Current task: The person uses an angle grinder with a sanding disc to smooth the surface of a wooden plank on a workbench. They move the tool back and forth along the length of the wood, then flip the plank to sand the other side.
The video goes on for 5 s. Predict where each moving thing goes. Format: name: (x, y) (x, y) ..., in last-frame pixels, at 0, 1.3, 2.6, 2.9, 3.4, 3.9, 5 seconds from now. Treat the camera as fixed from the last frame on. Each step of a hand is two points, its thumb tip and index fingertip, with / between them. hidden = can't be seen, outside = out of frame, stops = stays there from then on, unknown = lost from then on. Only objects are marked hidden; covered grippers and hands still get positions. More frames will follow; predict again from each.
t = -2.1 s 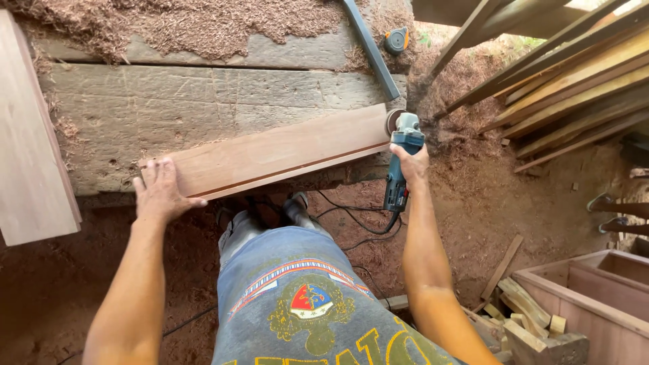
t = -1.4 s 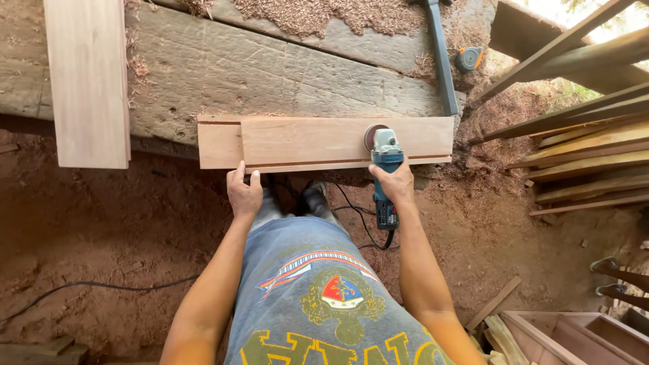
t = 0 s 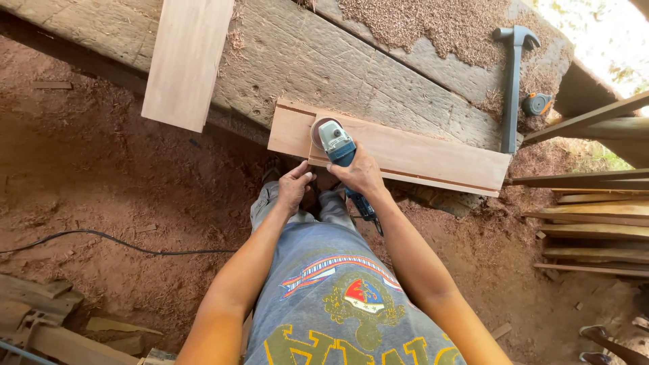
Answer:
teal angle grinder: (343, 160) (430, 182) (369, 174) (355, 171) (382, 174) (357, 161) (472, 194)
grooved wooden plank: (408, 154) (418, 159) (435, 141) (433, 139) (430, 140) (434, 147) (456, 157)
left hand: (311, 174)/(307, 161) (311, 162)/(310, 163) (350, 94)/(341, 109) (350, 91)/(341, 107) (347, 91)/(340, 108) (343, 95)/(339, 109) (355, 173)/(370, 115)
right hand: (331, 167)/(353, 139) (416, 179)/(437, 168) (355, 176)/(383, 160) (343, 174)/(369, 157) (368, 170)/(393, 161) (348, 165)/(375, 150) (462, 188)/(481, 184)

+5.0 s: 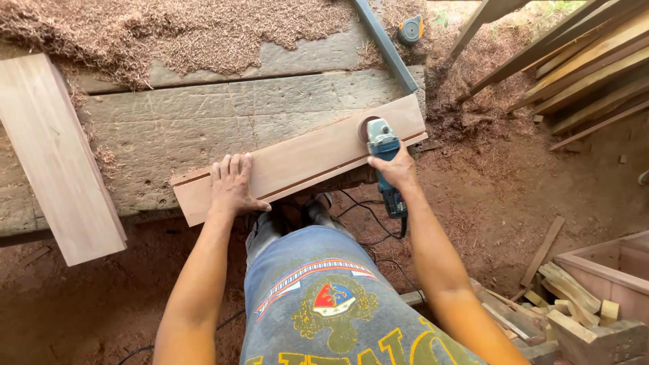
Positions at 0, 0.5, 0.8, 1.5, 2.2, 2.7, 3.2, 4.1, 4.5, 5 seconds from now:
teal angle grinder: (385, 160) (445, 146) (438, 176) (421, 207) (407, 212) (392, 187) (388, 174) (306, 190) (302, 180) (356, 170)
grooved wooden plank: (327, 152) (332, 152) (326, 155) (203, 73) (185, 85) stops
grooved wooden plank: (194, 198) (194, 198) (194, 198) (194, 198) (194, 198) (267, 161) (278, 157) stops
left hand: (268, 211)/(246, 154) (267, 212)/(248, 154) (258, 214)/(251, 163) (179, 163)/(144, 121) (194, 148)/(172, 127) (255, 197)/(242, 142) (227, 210)/(221, 159) (229, 209)/(221, 157) (241, 203)/(212, 159) (239, 203)/(210, 159)
right hand: (370, 163)/(390, 144) (434, 137)/(449, 131) (436, 164)/(443, 158) (418, 194)/(430, 187) (402, 202)/(415, 196) (380, 182)/(399, 172) (376, 171)/(395, 158) (298, 200)/(316, 170) (292, 190)/(310, 159) (341, 174)/(361, 152)

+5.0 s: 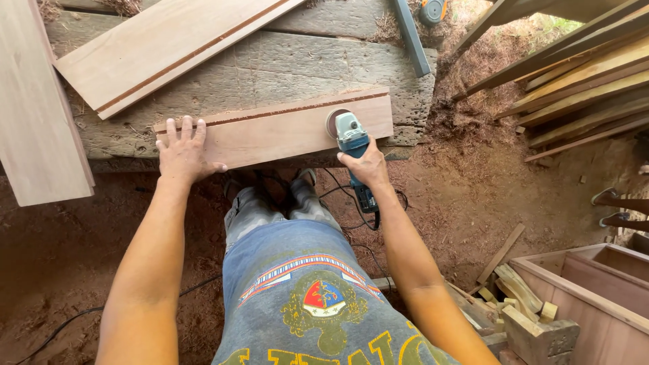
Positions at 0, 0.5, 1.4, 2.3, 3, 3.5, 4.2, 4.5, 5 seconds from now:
teal angle grinder: (355, 154) (382, 154) (360, 137) (332, 136) (401, 138) (372, 134) (342, 123) (327, 84) (344, 64)
grooved wooden plank: (276, 132) (275, 133) (275, 135) (272, 135) (267, 133) (309, 113) stops
right hand: (340, 156)/(363, 137) (368, 154)/(390, 136) (347, 137)/(370, 119) (319, 143)/(341, 116) (387, 134)/(407, 122) (375, 120)/(375, 116) (354, 127)/(341, 115) (374, 174)/(369, 167) (355, 260)/(347, 262)

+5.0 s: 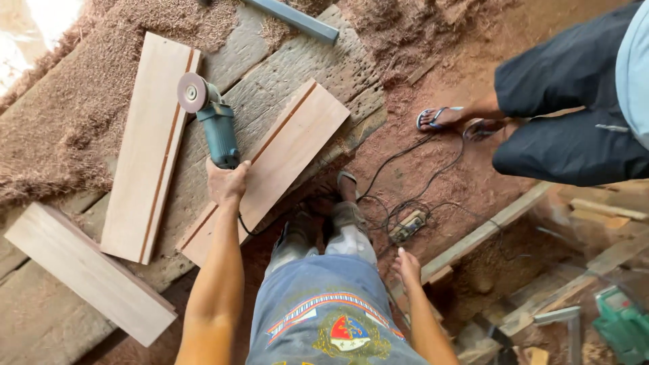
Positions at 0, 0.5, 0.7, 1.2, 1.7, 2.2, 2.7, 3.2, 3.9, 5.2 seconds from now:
teal angle grinder: (215, 124) (213, 105) (216, 103) (209, 108) (204, 104) (206, 105) (216, 106) (240, 165) (395, 93) (487, 74)
left hand: (247, 161)/(216, 155) (248, 141)/(204, 140) (250, 142)/(209, 141) (235, 144)/(200, 138) (230, 145)/(194, 139) (231, 147)/(191, 140) (243, 151)/(202, 141) (266, 231)/(255, 195) (365, 182)/(373, 169) (442, 153)/(450, 138)
right hand: (401, 245)/(399, 249) (380, 215)/(383, 211) (366, 186)/(371, 181) (343, 125)/(354, 121) (334, 126)/(348, 122) (334, 129)/(348, 125) (337, 135)/(357, 125) (234, 161)/(238, 157) (428, 74)/(385, 58) (521, 60)/(475, 38)

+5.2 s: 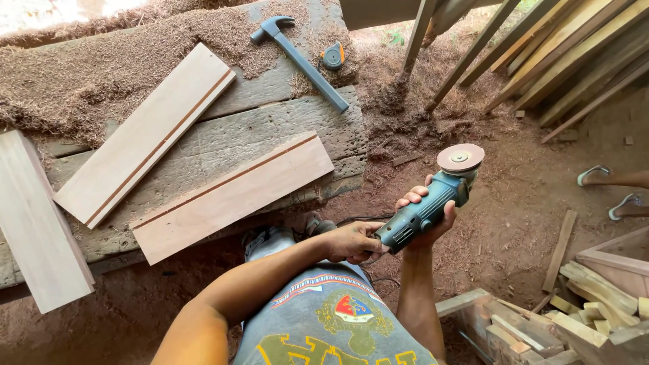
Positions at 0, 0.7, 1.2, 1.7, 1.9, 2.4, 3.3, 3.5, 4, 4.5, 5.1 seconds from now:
teal angle grinder: (431, 205) (483, 261) (467, 255) (445, 244) (439, 244) (379, 192) (328, 194) (316, 196) (290, 201) (263, 211) (250, 207)
grooved wooden plank: (233, 198) hidden hidden (298, 170) (281, 181) (236, 197) (245, 195) (252, 193) (256, 189) (257, 188) (251, 190)
right hand: (455, 204)/(431, 177) (512, 261)/(487, 236) (494, 255)/(471, 233) (469, 238)/(449, 221) (457, 240)/(439, 220) (365, 192)/(377, 179) (312, 196)/(337, 176) (301, 200)/(326, 177) (277, 208)/(301, 181) (252, 220)/(274, 190) (242, 220)/(263, 191)

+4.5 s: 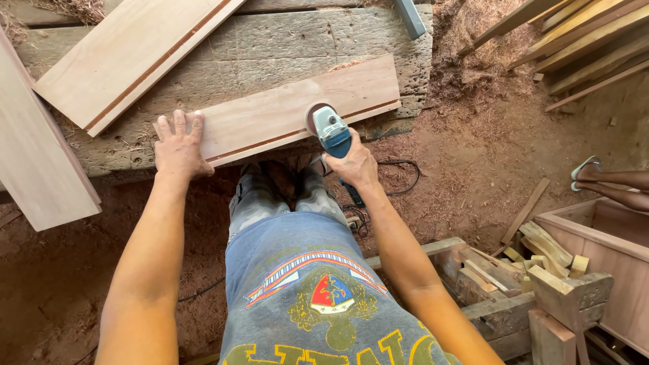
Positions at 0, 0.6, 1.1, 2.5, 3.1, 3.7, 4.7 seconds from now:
teal angle grinder: (336, 148) (321, 141) (377, 132) (369, 112) (312, 117) (303, 117) (399, 102)
left hand: (211, 176)/(200, 113) (209, 174)/(199, 112) (206, 176)/(199, 114) (208, 180)/(181, 112) stops
right hand: (326, 157)/(349, 127) (314, 156)/(336, 125) (363, 139)/(390, 115) (356, 119)/(380, 97) (303, 133)/(322, 99) (295, 134)/(314, 101) (387, 108)/(410, 86)

